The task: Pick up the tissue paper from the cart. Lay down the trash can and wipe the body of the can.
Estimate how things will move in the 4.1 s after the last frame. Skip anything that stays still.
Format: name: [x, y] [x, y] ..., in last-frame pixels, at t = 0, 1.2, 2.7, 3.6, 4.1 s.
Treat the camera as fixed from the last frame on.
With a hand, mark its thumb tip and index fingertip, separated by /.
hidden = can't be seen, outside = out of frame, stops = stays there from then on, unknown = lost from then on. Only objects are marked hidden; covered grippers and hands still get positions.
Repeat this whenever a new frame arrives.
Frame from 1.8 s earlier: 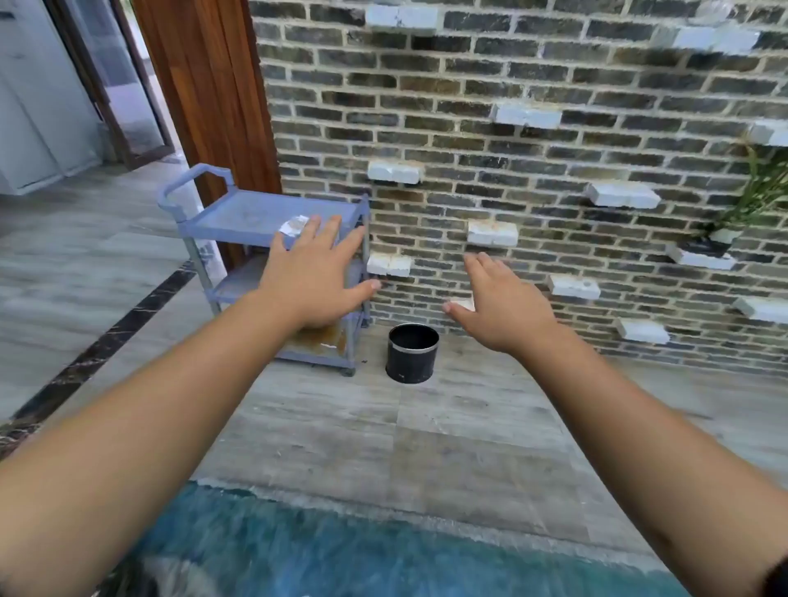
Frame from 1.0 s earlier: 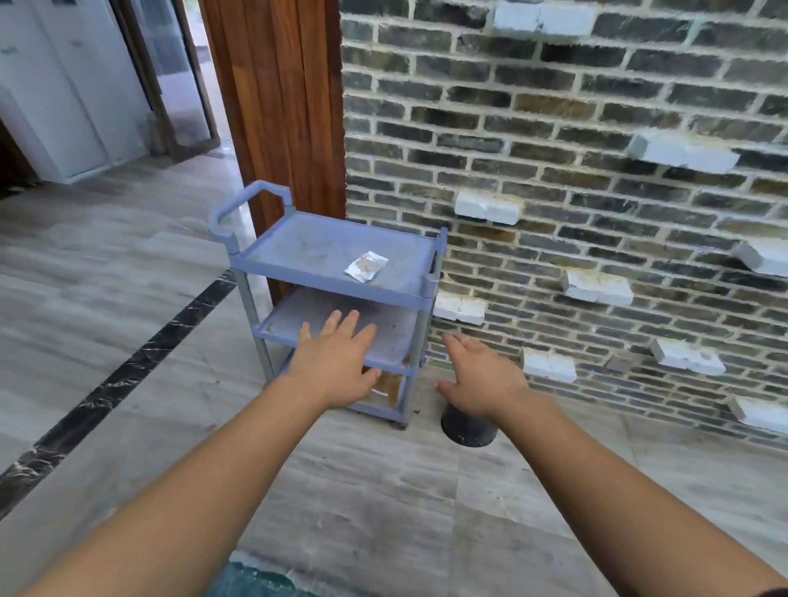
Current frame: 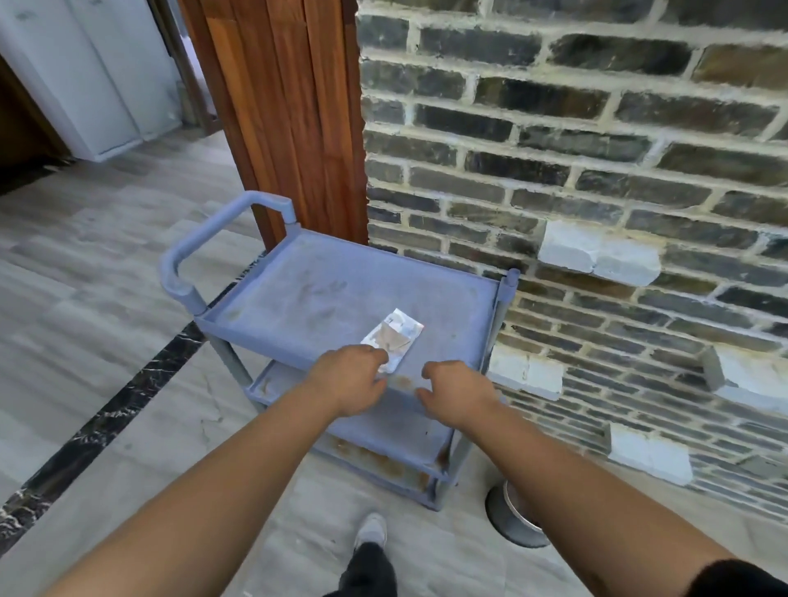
black trash can with silver rim: [515, 515] [515, 515] [515, 515] [515, 515] [534, 515]
folded white tissue: [392, 337] [416, 309] [686, 531] [586, 532] [598, 530]
left hand: [383, 377]/[379, 362] [407, 310]/[407, 306] [652, 518]/[656, 508] [548, 533]/[553, 520] [548, 529]/[542, 528]
right hand: [417, 386]/[425, 377] [425, 316]/[424, 313] [677, 527]/[678, 520] [586, 529]/[587, 530] [598, 528]/[599, 527]

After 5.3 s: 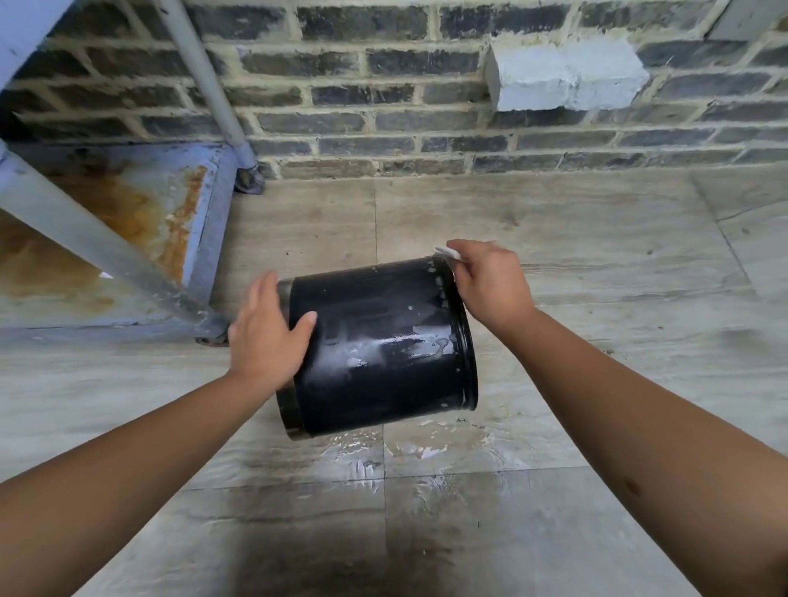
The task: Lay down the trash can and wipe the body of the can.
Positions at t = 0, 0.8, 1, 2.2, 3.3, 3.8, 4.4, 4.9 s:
black trash can with silver rim: [376, 347] [370, 334] [373, 330] [370, 355] [373, 356] [376, 346] [373, 332] [373, 333]
folded white tissue: [448, 254] [415, 273] [422, 300] [360, 263] [355, 241] [370, 323] [394, 315] [415, 308]
left hand: [311, 313]/[273, 275] [365, 320]/[341, 276] [364, 308]/[342, 267] [362, 387]/[338, 329] [368, 377]/[340, 315] [351, 315]/[338, 281] [360, 292]/[342, 262] [369, 325]/[351, 282]
right hand: [460, 259]/[450, 245] [443, 278]/[427, 273] [445, 315]/[423, 286] [367, 265]/[366, 269] [350, 245]/[358, 260] [386, 330]/[368, 309] [430, 454]/[408, 444] [433, 311]/[421, 301]

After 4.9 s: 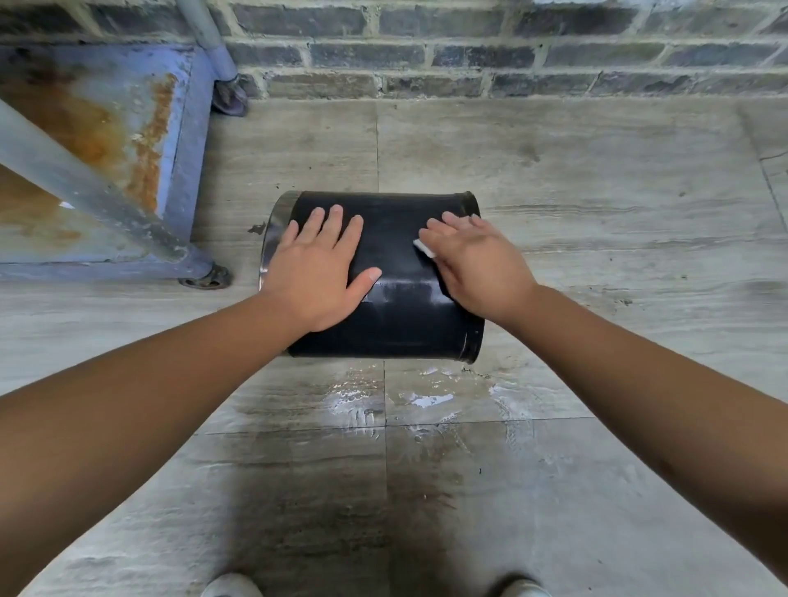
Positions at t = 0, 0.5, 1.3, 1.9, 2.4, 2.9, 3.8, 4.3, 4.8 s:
black trash can with silver rim: [376, 276] [376, 259] [376, 261] [375, 263] [373, 263] [371, 298] [386, 314] [387, 306] [383, 292]
folded white tissue: [425, 247] [426, 334] [402, 319] [462, 290] [473, 371] [484, 360] [468, 259] [457, 191] [414, 238]
left hand: [372, 266]/[351, 216] [376, 232]/[356, 187] [375, 240]/[356, 191] [377, 236]/[357, 188] [365, 252]/[357, 187] [277, 325]/[253, 334] [374, 331]/[363, 251] [373, 307]/[358, 232] [370, 260]/[361, 207]
right hand: [446, 252]/[432, 240] [438, 349]/[414, 336] [418, 334]/[394, 322] [480, 297]/[459, 279] [476, 369]/[461, 367] [459, 363]/[466, 362] [481, 229]/[479, 257] [445, 179]/[445, 151] [431, 251]/[412, 221]

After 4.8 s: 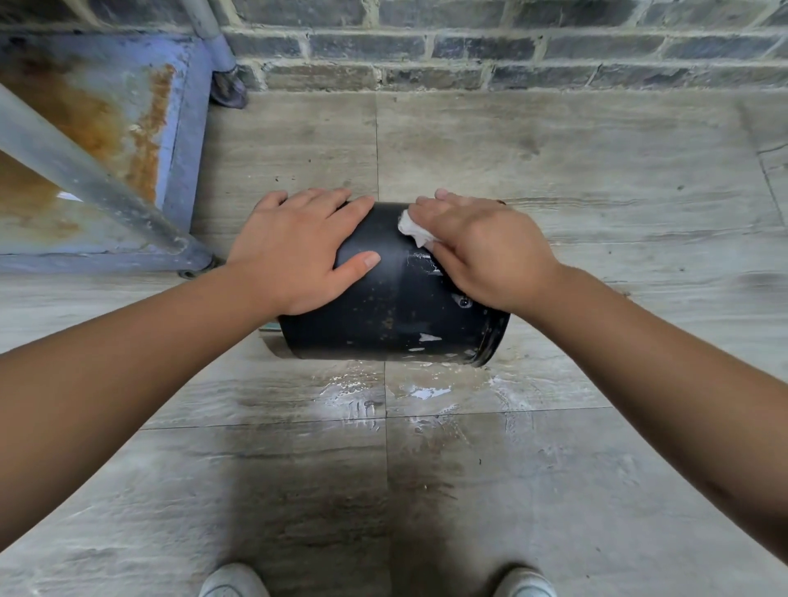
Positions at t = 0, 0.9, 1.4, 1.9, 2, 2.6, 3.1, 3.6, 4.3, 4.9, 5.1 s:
black trash can with silver rim: [384, 282] [379, 263] [380, 250] [373, 241] [371, 243] [371, 243] [373, 240] [372, 236] [375, 235] [373, 230] [377, 229]
folded white tissue: [415, 228] [488, 205] [409, 250] [399, 327] [415, 292] [425, 231] [430, 319] [399, 230] [328, 244] [375, 329] [368, 292]
left hand: [371, 249]/[363, 196] [375, 220]/[358, 176] [376, 189]/[359, 160] [364, 200]/[351, 165] [362, 200]/[347, 165] [360, 186]/[354, 163] [370, 197]/[351, 164] [300, 282]/[266, 243] [298, 278]/[282, 296] [289, 255]/[287, 275] [300, 282]/[302, 265]
right hand: [432, 240]/[413, 211] [504, 210]/[482, 190] [446, 260]/[418, 231] [429, 323]/[401, 309] [433, 294]/[415, 279] [458, 240]/[435, 226] [454, 318]/[436, 309] [402, 224]/[396, 203] [341, 257]/[322, 219] [390, 326]/[373, 318] [373, 289]/[367, 290]

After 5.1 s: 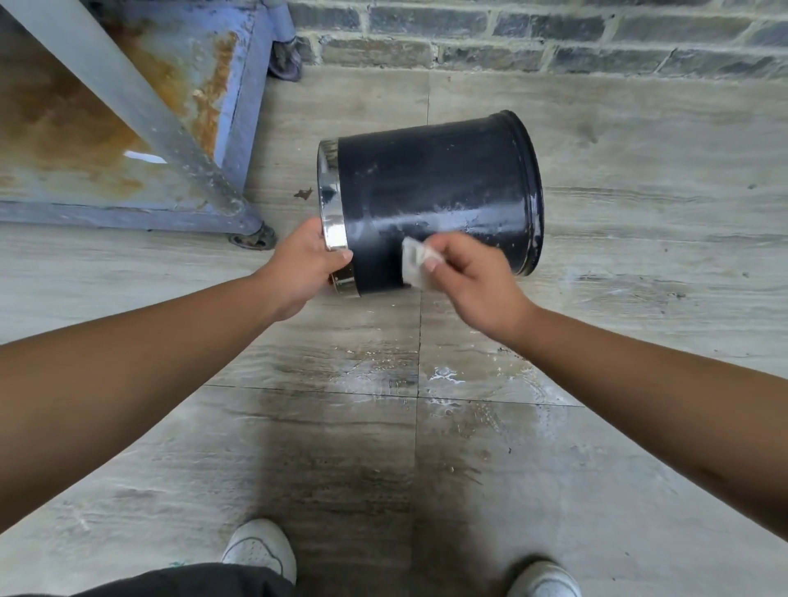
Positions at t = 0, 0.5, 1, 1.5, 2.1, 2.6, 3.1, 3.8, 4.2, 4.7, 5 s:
black trash can with silver rim: [431, 203] [397, 215] [389, 196] [376, 190] [383, 175] [383, 177] [386, 163] [382, 153] [381, 147] [384, 141] [382, 141]
folded white tissue: [420, 263] [492, 119] [444, 64] [411, 168] [461, 153] [463, 91] [474, 235] [422, 134] [436, 212] [479, 177] [484, 242]
left hand: [349, 251]/[352, 235] [285, 188]/[291, 181] [362, 190]/[332, 145] [354, 179]/[330, 132] [355, 141]/[333, 116] [356, 139]/[330, 119] [357, 108]/[329, 96] [336, 143]/[323, 84] [336, 128]/[323, 71] [336, 116]/[323, 61] [343, 140]/[324, 73]
right hand: [426, 261]/[419, 261] [497, 123]/[492, 109] [466, 74]/[452, 65] [444, 170]/[417, 150] [483, 160]/[457, 132] [485, 95]/[460, 108] [507, 230]/[473, 218] [454, 137]/[434, 107] [460, 204]/[434, 192] [493, 175]/[490, 168] [502, 247]/[485, 244]

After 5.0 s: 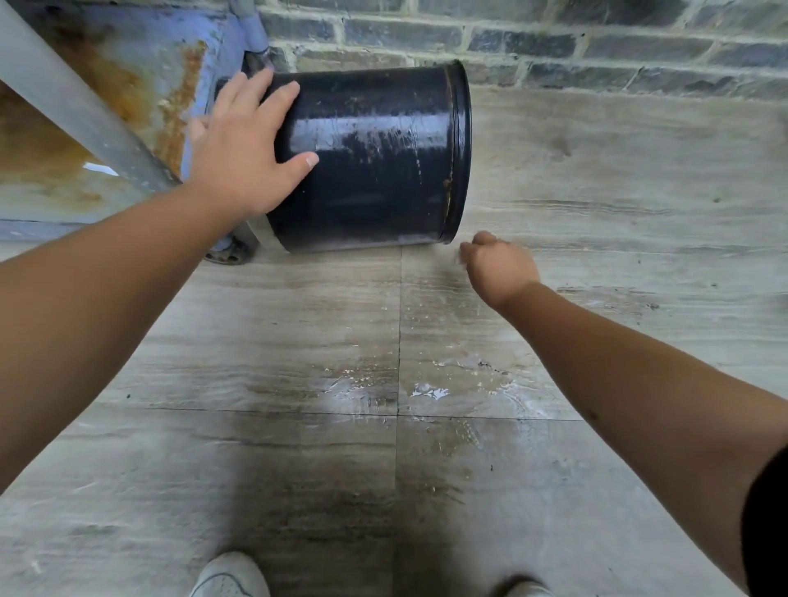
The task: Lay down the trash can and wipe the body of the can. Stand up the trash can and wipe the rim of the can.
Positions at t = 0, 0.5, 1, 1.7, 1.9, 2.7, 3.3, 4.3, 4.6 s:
black trash can with silver rim: [355, 156] [356, 154] [378, 154] [423, 180] [433, 177] [447, 150] [443, 144] [465, 156] [475, 158]
folded white tissue: [462, 256] [464, 229] [476, 340] [523, 231] [539, 208] [504, 170] [475, 174] [486, 206] [477, 210]
left hand: [314, 156]/[293, 87] [276, 154]/[258, 134] [360, 166]/[364, 123] [468, 232]/[465, 220] [490, 232]/[493, 198] [434, 168]/[420, 166] [371, 135]/[365, 137] [438, 199]/[417, 200] [399, 198]/[415, 123]
right hand: [480, 261]/[463, 259] [472, 223]/[456, 177] [471, 340]/[468, 289] [510, 231]/[536, 214] [522, 214]/[550, 197] [504, 183]/[509, 160] [478, 188]/[484, 159] [484, 212]/[493, 188] [473, 222]/[483, 195]

